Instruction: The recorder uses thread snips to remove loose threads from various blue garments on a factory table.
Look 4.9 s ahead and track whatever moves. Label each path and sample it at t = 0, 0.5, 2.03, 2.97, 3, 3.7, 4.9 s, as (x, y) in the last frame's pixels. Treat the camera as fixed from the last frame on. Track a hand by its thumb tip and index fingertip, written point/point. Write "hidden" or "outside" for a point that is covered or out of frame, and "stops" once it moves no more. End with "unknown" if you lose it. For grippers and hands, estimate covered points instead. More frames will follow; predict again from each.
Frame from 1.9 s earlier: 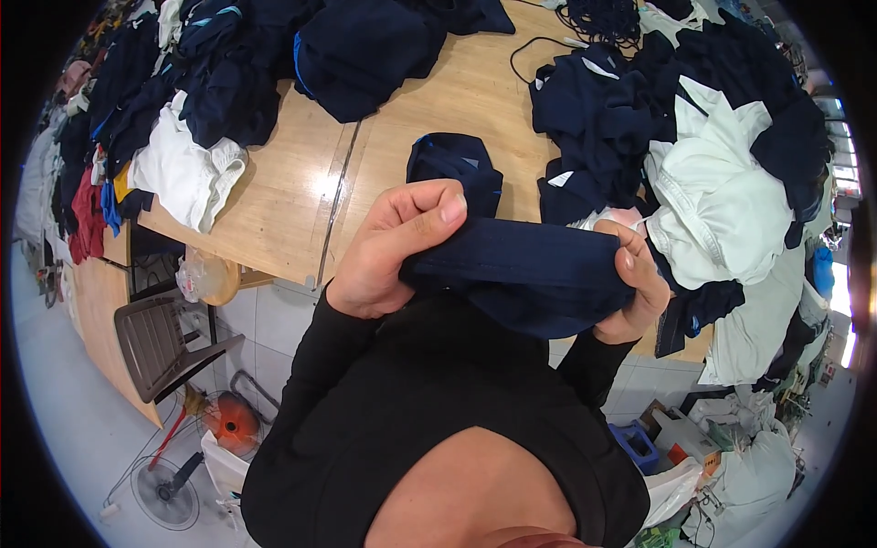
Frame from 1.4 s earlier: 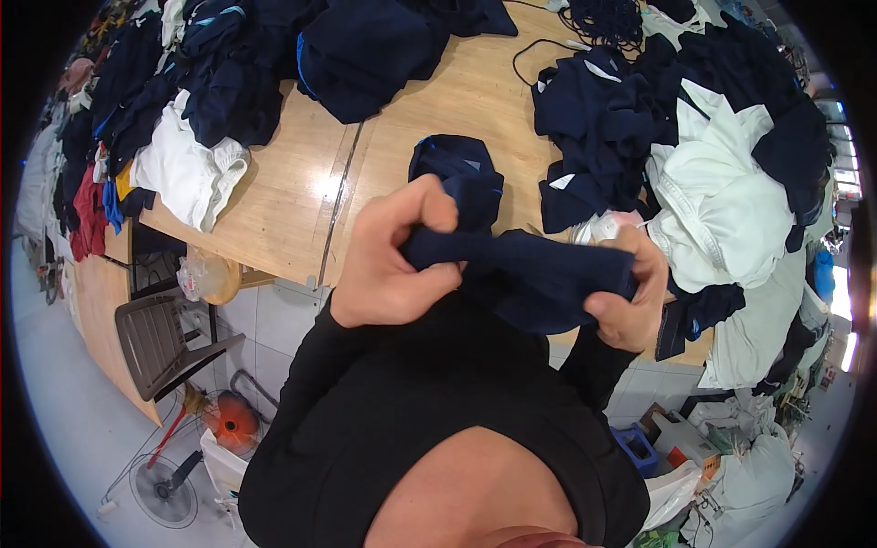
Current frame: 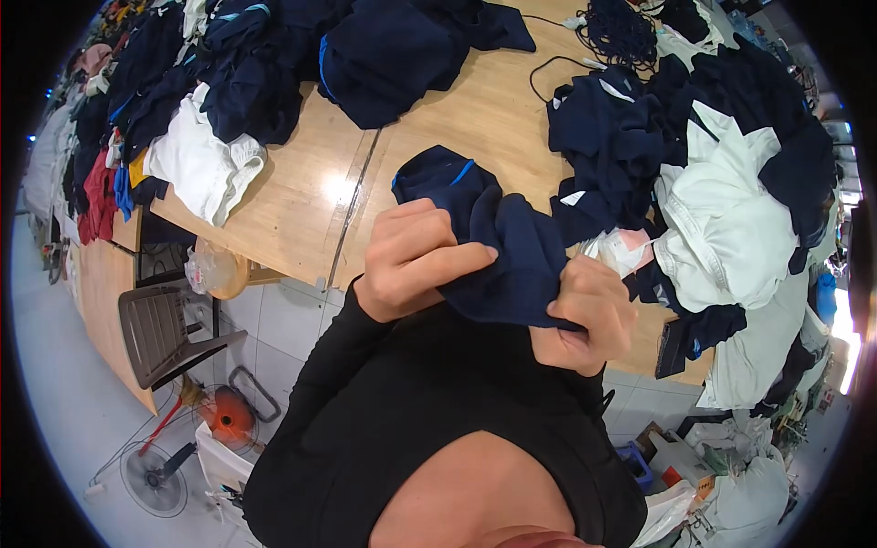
navy shorts with blue trim: (486, 240) (477, 231) (488, 183) (483, 213) (485, 214) (488, 216) (443, 233)
blue-handled thread snips: hidden hidden hidden hidden hidden (546, 265) (503, 223)
left hand: (475, 270)/(488, 247) (480, 226)/(462, 204) (483, 246)/(477, 189) (468, 208)/(465, 203) (457, 200)/(455, 196) (442, 183)/(441, 186) (481, 210)/(473, 207)
right hand: (542, 303)/(556, 300) (508, 277)/(532, 266) (529, 237)/(533, 240) (535, 253)/(544, 247) (539, 254)/(548, 248) (551, 265)/(551, 264) (500, 234)/(508, 232)

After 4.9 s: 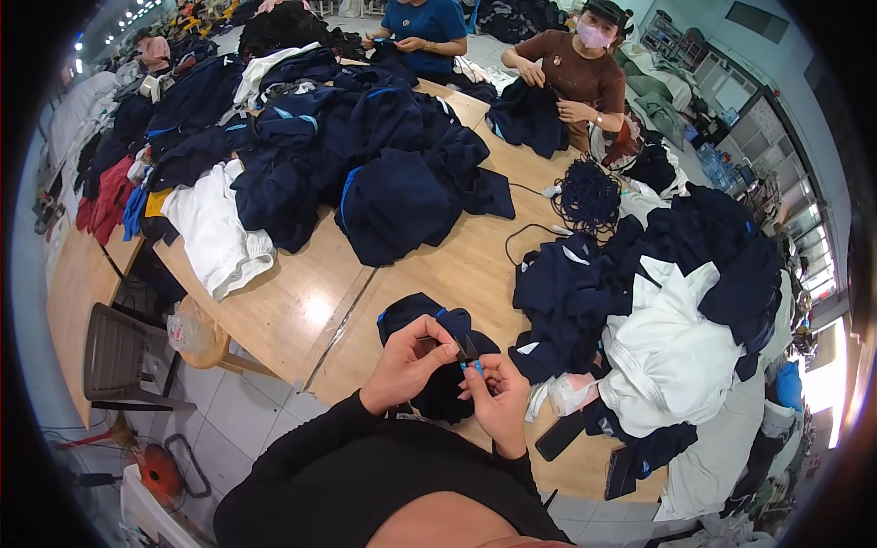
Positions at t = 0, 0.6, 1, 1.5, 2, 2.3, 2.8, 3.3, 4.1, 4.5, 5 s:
blue-handled thread snips: (469, 362) (496, 350) (510, 375) (517, 394) (505, 412) (509, 413) (515, 414) (515, 409) hidden hidden (522, 411)
left hand: (454, 348)/(448, 345) (454, 352)/(449, 349) (359, 290)/(349, 268) (308, 542)/(425, 544) outside (280, 510)/(429, 541) (291, 524)/(351, 532) outside/(269, 543) (268, 545)/(285, 514) outside/(325, 522) outside/(335, 537)
right hand: (466, 370)/(472, 368) (491, 359)/(495, 360) (511, 376)/(515, 379) (518, 398)/(525, 398) (506, 417)/(513, 411) (509, 418)/(517, 413) (514, 418)/(523, 413) (520, 414)/(528, 410) outside/(332, 544) outside/(329, 547) outside/(387, 541)

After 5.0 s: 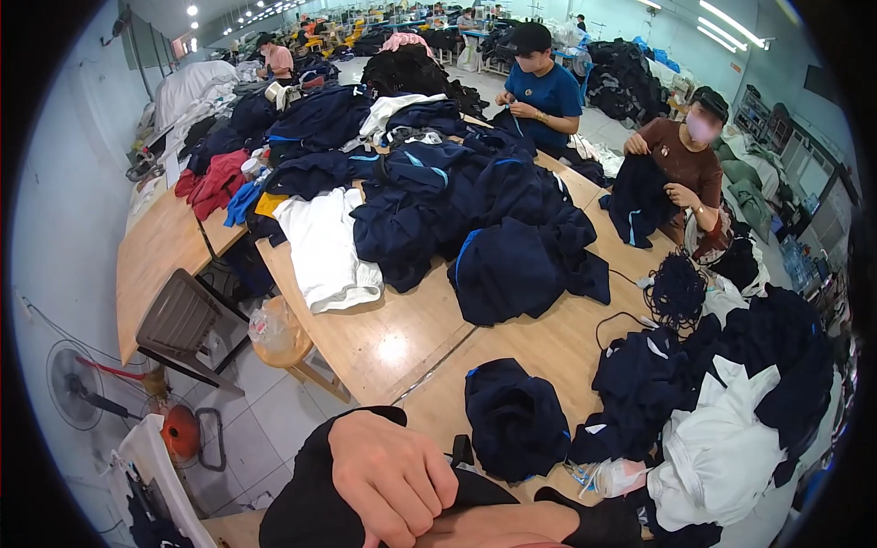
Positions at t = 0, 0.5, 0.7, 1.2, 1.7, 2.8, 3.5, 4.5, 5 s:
left hand: outside/(409, 545) outside outside outside outside outside outside (474, 405)/(477, 397) (493, 364)/(492, 350)
right hand: outside outside outside outside outside outside outside (582, 473)/(586, 471) (576, 486)/(586, 478)

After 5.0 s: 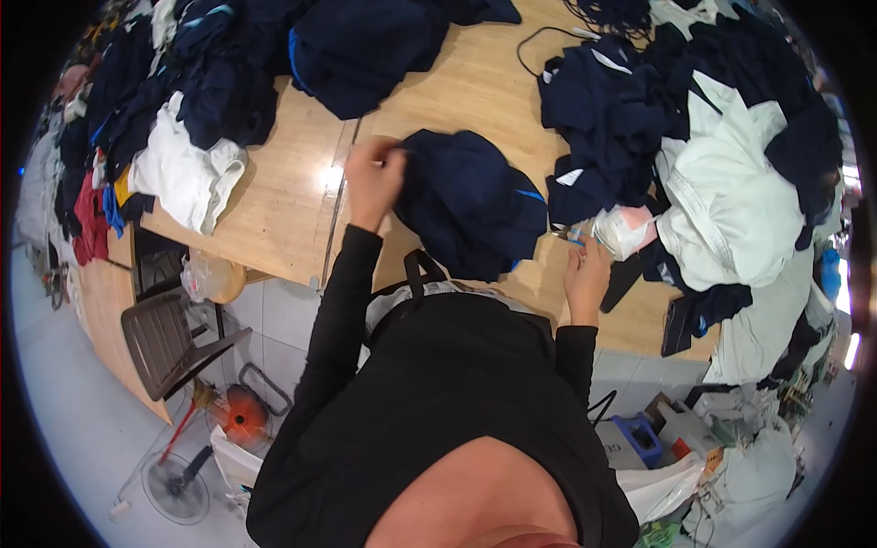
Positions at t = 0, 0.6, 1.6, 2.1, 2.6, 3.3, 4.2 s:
navy shorts with blue trim: (466, 203) (451, 188) (451, 188) (451, 188) (452, 194) stops
blue-handled thread snips: (571, 240) (574, 234) (538, 277) (581, 264) (533, 221) (514, 229) (508, 235)
left hand: (394, 154)/(383, 139) (368, 189)/(362, 183) (387, 183)/(385, 180) (438, 185)/(436, 173) (439, 205)/(448, 191) (421, 190)/(401, 169) (440, 224)/(424, 214)
right hand: (574, 252)/(581, 240) (573, 244)/(575, 240) (542, 279)/(555, 267) (576, 266)/(590, 267) (507, 215)/(510, 210) (488, 230)/(488, 220) (494, 226)/(493, 222)

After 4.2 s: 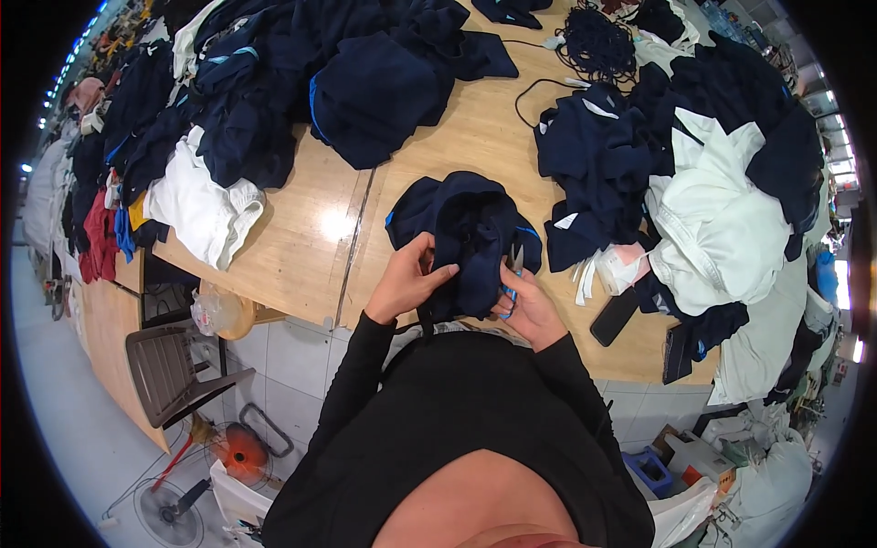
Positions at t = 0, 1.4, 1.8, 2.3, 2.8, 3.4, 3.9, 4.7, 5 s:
navy shorts with blue trim: (466, 244) (468, 220) (468, 220) (468, 220) (457, 233) (454, 219) (467, 241) (473, 234) (471, 234)
blue-handled thread snips: (514, 277) (604, 283) (591, 236) (574, 188) (584, 260) (539, 266) (583, 272) (640, 281) (619, 289)
left hand: (451, 268)/(437, 258) (468, 343)/(467, 321) (577, 521)/(570, 491) (464, 259)/(480, 282) (413, 231)/(436, 240) (440, 240)/(459, 260) (366, 239)/(383, 234) (457, 176)/(448, 156) (450, 159)/(442, 162)
right hand: (502, 268)/(500, 265) (584, 270)/(587, 258) (605, 289)/(606, 282) (550, 191)/(559, 175) (553, 265)/(545, 259) (517, 261)/(519, 259) (605, 252)/(596, 258) (617, 269)/(612, 263) (601, 274)/(593, 265)

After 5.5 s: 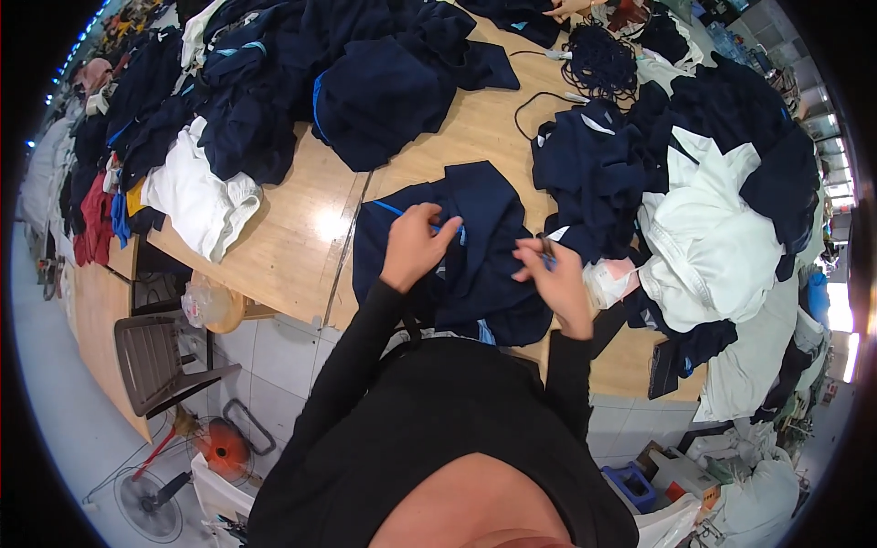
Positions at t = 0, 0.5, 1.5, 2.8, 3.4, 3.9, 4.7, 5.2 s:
navy shorts with blue trim: (463, 258) (452, 264) (468, 268) (754, 165) (727, 154) stops
navy shorts with blue trim: (381, 104) (381, 104) (381, 104) (381, 104) (386, 115) (432, 225) (429, 230) (457, 240)
blue-handled thread snips: (548, 256) (515, 241) (578, 278) (696, 266) (613, 306) (587, 278) (585, 280) (556, 312)
left hand: (451, 225)/(440, 219) (414, 239)/(418, 228) (363, 236)/(373, 204) (320, 218)/(320, 208) (402, 159)/(399, 152) (359, 242)/(358, 242) (381, 211)/(376, 216) (458, 271)/(455, 219)
right hand: (524, 250)/(521, 243) (487, 245)/(492, 241) (587, 256)/(579, 257) (694, 252)/(695, 253) (605, 291)/(604, 292) (573, 264)/(570, 262) (568, 267)/(561, 264) (508, 286)/(521, 262)

